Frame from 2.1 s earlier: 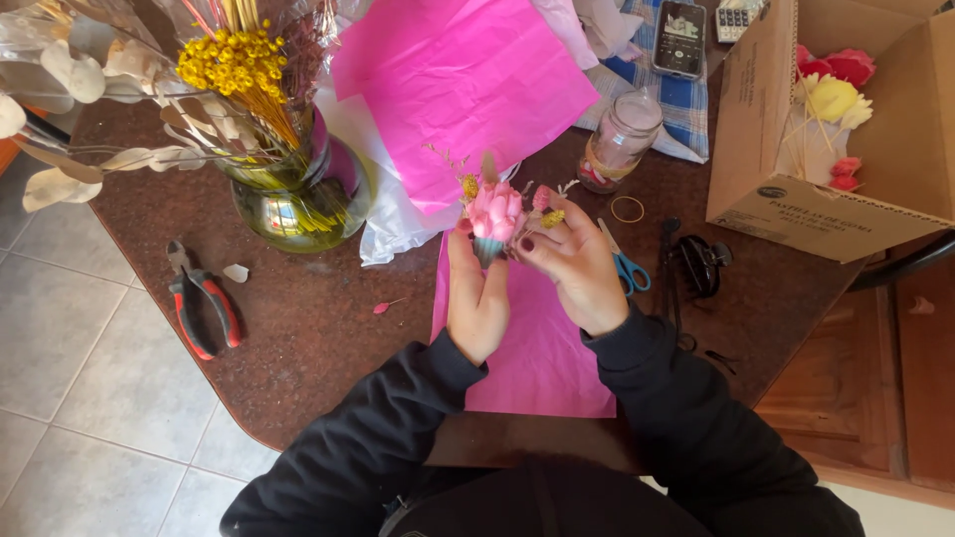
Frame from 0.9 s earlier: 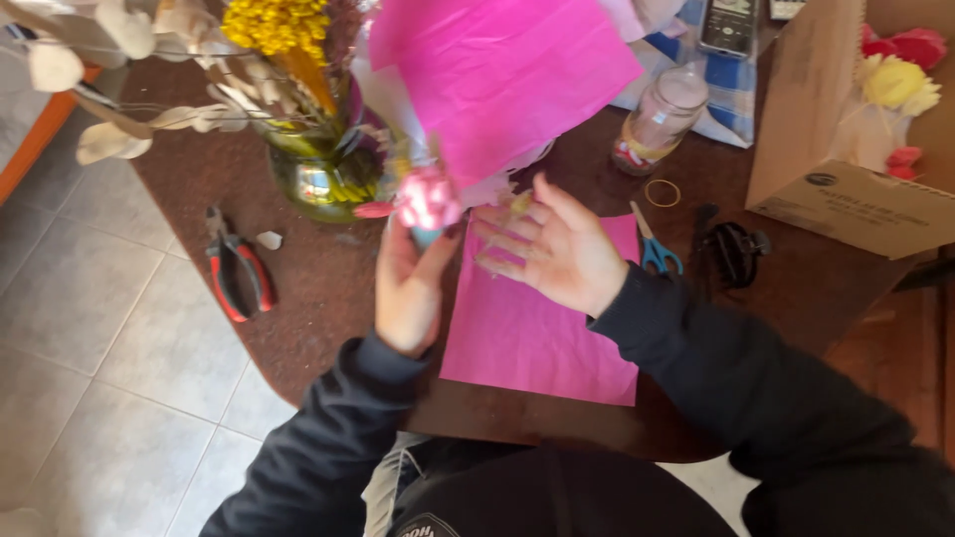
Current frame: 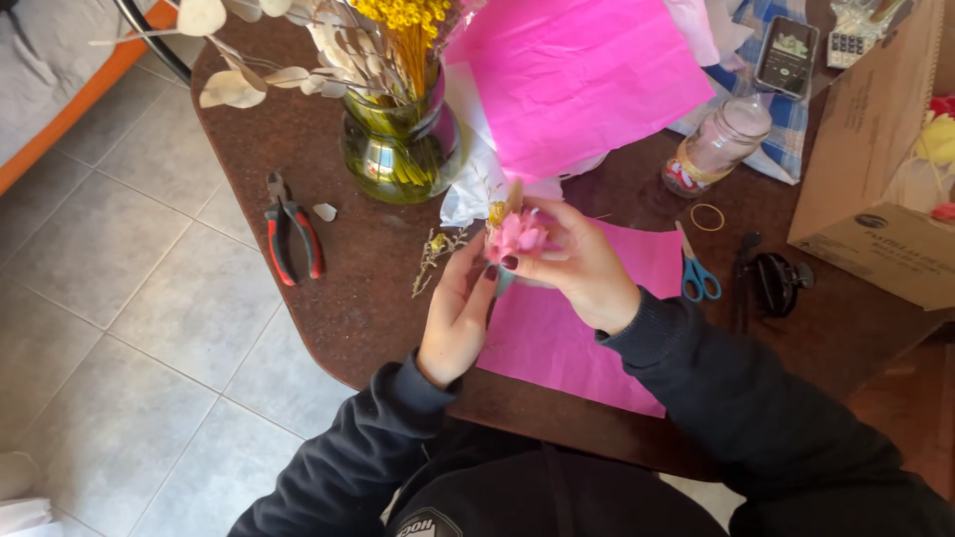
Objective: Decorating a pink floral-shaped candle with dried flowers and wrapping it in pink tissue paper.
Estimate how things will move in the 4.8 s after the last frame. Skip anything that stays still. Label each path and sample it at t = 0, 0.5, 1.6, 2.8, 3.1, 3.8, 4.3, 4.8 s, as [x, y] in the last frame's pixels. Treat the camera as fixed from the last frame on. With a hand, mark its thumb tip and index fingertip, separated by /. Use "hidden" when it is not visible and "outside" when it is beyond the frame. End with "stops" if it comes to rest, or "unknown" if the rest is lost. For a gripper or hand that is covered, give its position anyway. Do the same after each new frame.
pink flower-shaped candle: [516, 240] [528, 243] [551, 340] [392, 344] [421, 356] [428, 292] [417, 320] [414, 316]
pink dried bunny tail stem: hidden hidden hidden [549, 208] [549, 208] [549, 208] [558, 210] [405, 261]
left hand: [488, 277]/[488, 233] [467, 271]/[475, 256] [525, 328]/[523, 284] [419, 372]/[426, 343] [441, 391]/[457, 352] [442, 329]/[449, 308] [436, 348]/[442, 307] [435, 343]/[441, 315]
right hand: [516, 262]/[520, 201] [532, 258]/[532, 195] [542, 366]/[597, 292] [611, 226]/[612, 217] [617, 217]/[614, 204] [621, 228]/[624, 218] [585, 230]/[585, 222] [527, 220]/[531, 191]

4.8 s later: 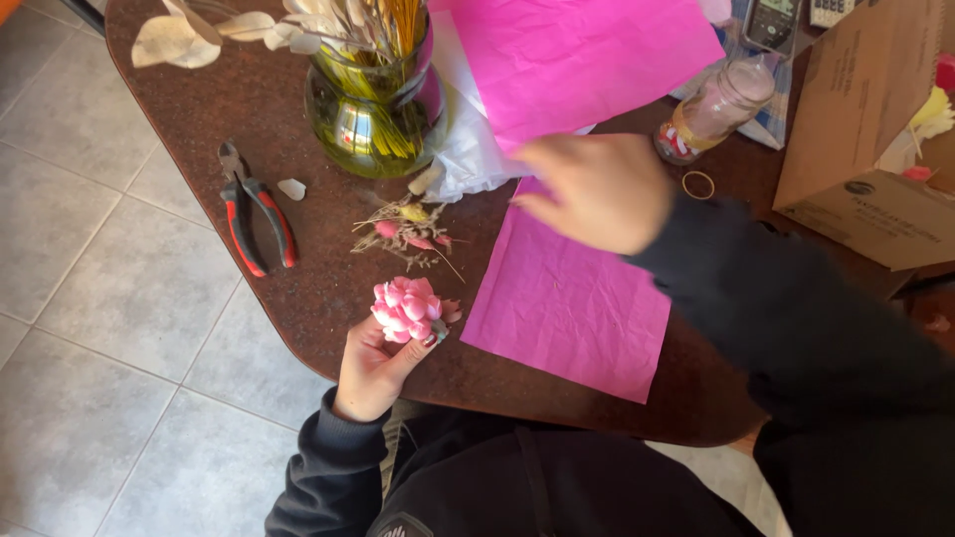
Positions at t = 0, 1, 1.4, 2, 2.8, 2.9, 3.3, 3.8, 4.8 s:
pink flower-shaped candle: [407, 310] [399, 300] [431, 291] [529, 271] [648, 265] [646, 270] [640, 280] [626, 285] [605, 300]
small pink tissue paper square: [570, 298] [787, 247] [703, 248] [668, 288] [634, 297] [632, 298] [643, 292] [636, 295] [618, 302]
left hand: [432, 339]/[437, 308] [428, 334]/[434, 304] [458, 331]/[465, 298] [534, 313]/[551, 278] [526, 289]/[559, 275] [528, 293]/[555, 281] [536, 286]/[546, 278] [528, 330]/[573, 299] [536, 361]/[542, 304]
right hand: [532, 206]/[535, 174] [866, 210]/[873, 205] [768, 209]/[760, 209] [720, 257]/[756, 231] [638, 292]/[646, 238] [637, 295]/[646, 239] [636, 308]/[637, 252] [623, 319]/[620, 257] [603, 331]/[606, 273]

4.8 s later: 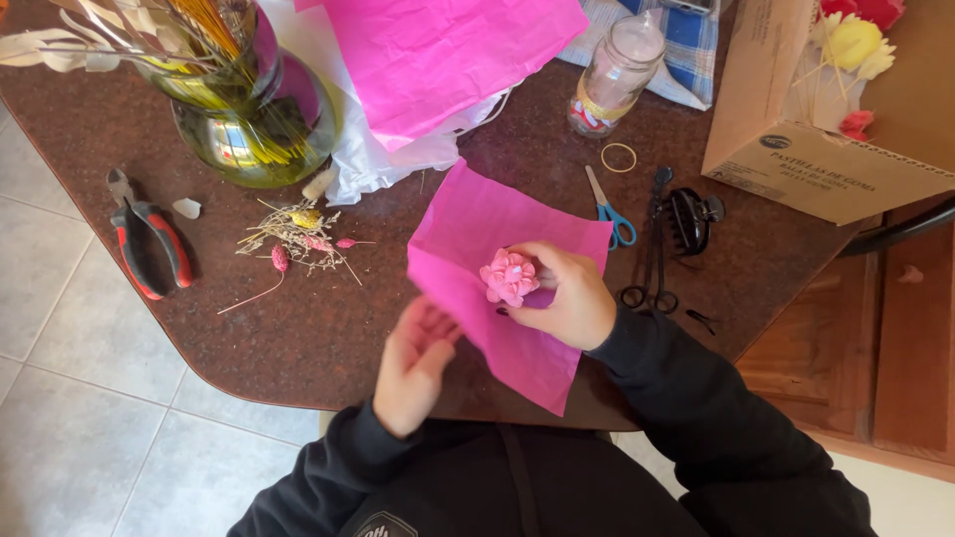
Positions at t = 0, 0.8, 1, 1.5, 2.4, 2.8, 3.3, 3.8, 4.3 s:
pink flower-shaped candle: [509, 277] [585, 413] [574, 390] [530, 257] [517, 277] [514, 281] [508, 283] stops
left hand: [447, 348]/[449, 288] [377, 319]/[375, 298] [377, 316]/[375, 299] [376, 313]/[366, 296] [430, 315]/[438, 318] [421, 297]/[446, 285] [420, 289]/[436, 286] [476, 324]/[480, 296] [482, 304]/[438, 245]
right hand: [511, 310]/[507, 249] [589, 396]/[593, 360] [564, 383]/[578, 326] [536, 293]/[529, 233] [524, 302]/[514, 234] [519, 301]/[511, 250] [510, 306]/[507, 255] stops

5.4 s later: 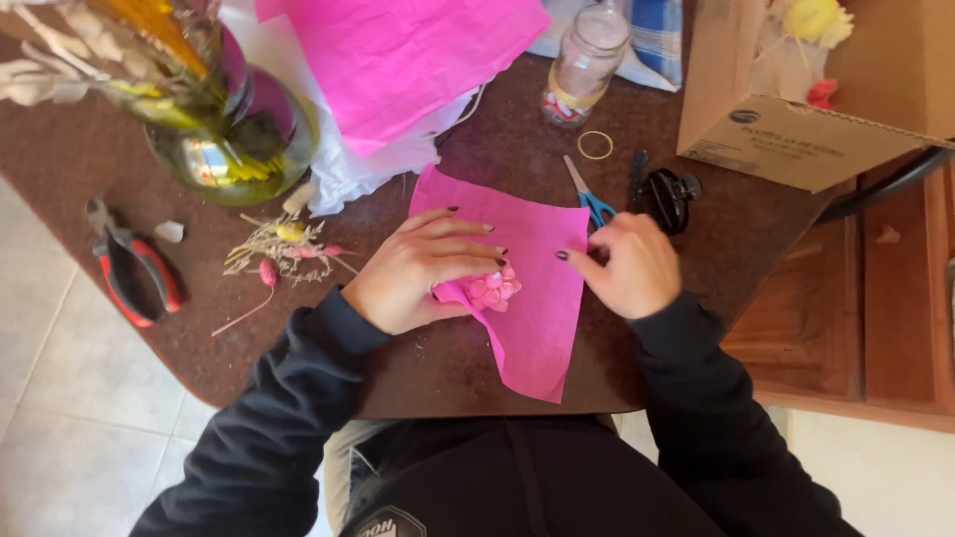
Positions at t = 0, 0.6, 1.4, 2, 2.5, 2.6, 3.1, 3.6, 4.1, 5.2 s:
pink flower-shaped candle: [492, 285] [496, 279] [505, 277] [499, 272] [501, 275] [504, 277] [498, 280] [493, 281] [496, 274] [558, 281]
small pink tissue paper square: [515, 273] [515, 271] [521, 281] [517, 275] [511, 279] [507, 280] [498, 278] [514, 280] [512, 275] [551, 281]
left hand: [471, 314]/[498, 268] [492, 311]/[503, 198] [501, 308]/[535, 179] [486, 304]/[514, 179] [489, 310]/[516, 188] [494, 314]/[523, 189] [499, 320]/[529, 197] [486, 316]/[512, 195] [492, 309]/[500, 181] [544, 331]/[545, 175]
right hand: [577, 252]/[598, 249] [543, 255]/[547, 257] [562, 259]/[557, 245] [590, 339]/[596, 295] [594, 290]/[590, 284] [582, 289]/[579, 284] [546, 288]/[551, 276] [633, 324]/[643, 296] [528, 340]/[526, 292] [543, 324]/[559, 278]

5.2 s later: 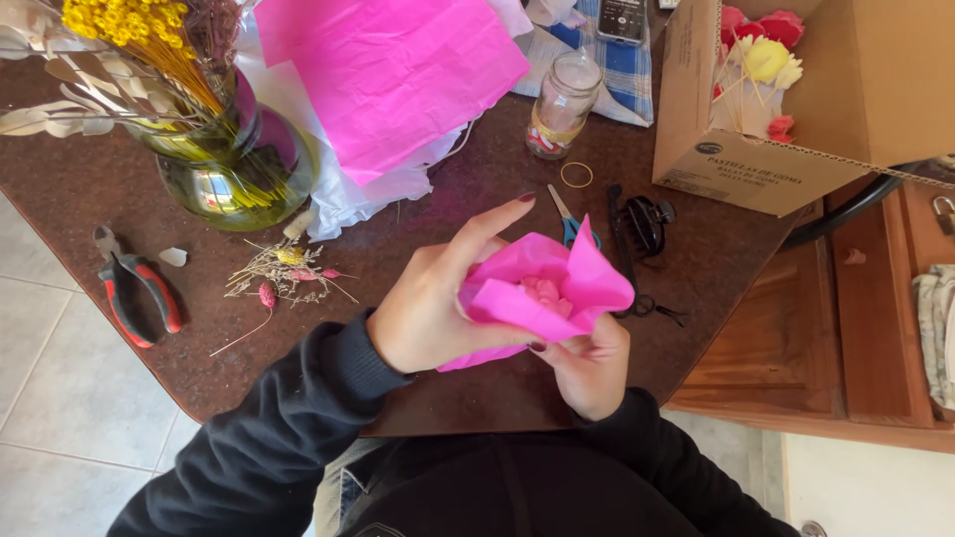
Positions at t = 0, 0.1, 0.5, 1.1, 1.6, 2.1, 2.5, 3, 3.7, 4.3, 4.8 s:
pink flower-shaped candle: [543, 297] [557, 285] [569, 291] [586, 320] [623, 284] [590, 298] [576, 305] [568, 312] [559, 313] [572, 298] [551, 292]
small pink tissue paper square: [537, 298] [546, 297] [567, 306] [578, 298] [597, 301] [599, 317] [583, 321] [570, 328] [551, 323] [553, 301] [543, 301]
left hand: [530, 339]/[525, 199] [533, 326]/[533, 198] [533, 273]/[541, 237] [595, 448]/[605, 373] [414, 370]/[383, 308] [454, 397]/[475, 355] [427, 311]/[413, 281] [454, 315]/[454, 308] [498, 360]/[501, 333] [434, 391]/[424, 377] [544, 389]/[554, 370]
right hand: [532, 341]/[545, 297] [545, 335]/[556, 294] [579, 323]/[576, 281] [599, 304]/[591, 296] [594, 307]/[588, 302] [593, 301]/[588, 298] [591, 300]/[588, 298] [589, 309]/[587, 310] [607, 333]/[607, 337] [574, 281]/[576, 290] [563, 312]/[554, 292]

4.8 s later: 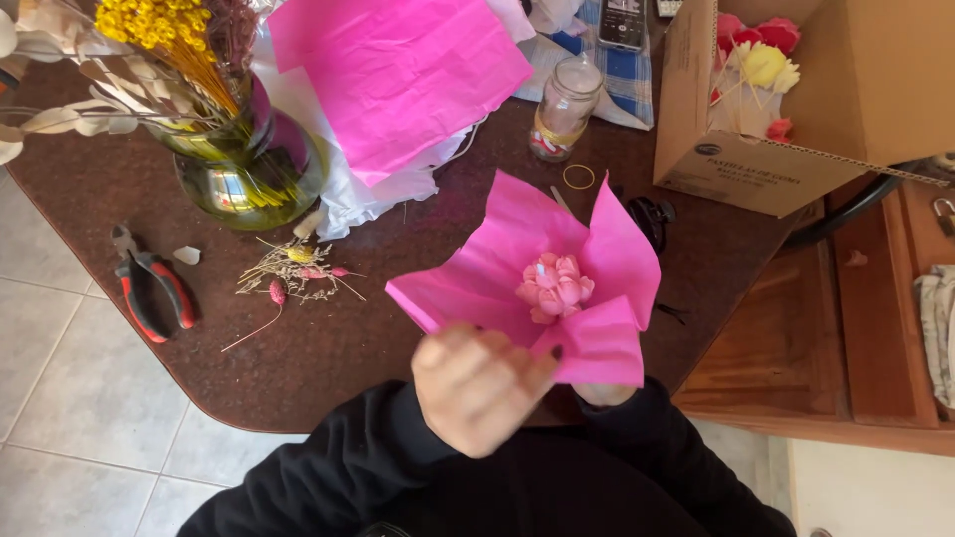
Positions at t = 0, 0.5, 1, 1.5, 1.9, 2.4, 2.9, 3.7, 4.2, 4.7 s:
pink flower-shaped candle: [554, 286] [571, 289] [587, 290] [603, 283] [584, 307] [565, 323] [560, 305] [549, 317] [550, 328] [519, 324]
small pink tissue paper square: [545, 291] [565, 285] [575, 289] [584, 293] [562, 322] [556, 328] [556, 302] [540, 309] [533, 330] [519, 321]
left hand: [543, 373]/[552, 352] [537, 363]/[504, 318] [525, 422]/[500, 359] [474, 366]/[458, 363] [530, 356]/[533, 308] [522, 368]/[511, 326] [510, 351]/[511, 331] [517, 351]/[508, 330] [530, 383]/[500, 335] [496, 353]/[485, 341]
right hand: [565, 305]/[557, 287] [572, 325]/[575, 279] [602, 300]/[594, 279] [627, 278]/[610, 272] [607, 277]/[592, 269] [577, 281]/[572, 274] [556, 289]/[553, 278] [530, 317]/[531, 303] [536, 342]/[539, 325] [543, 375]/[547, 352]

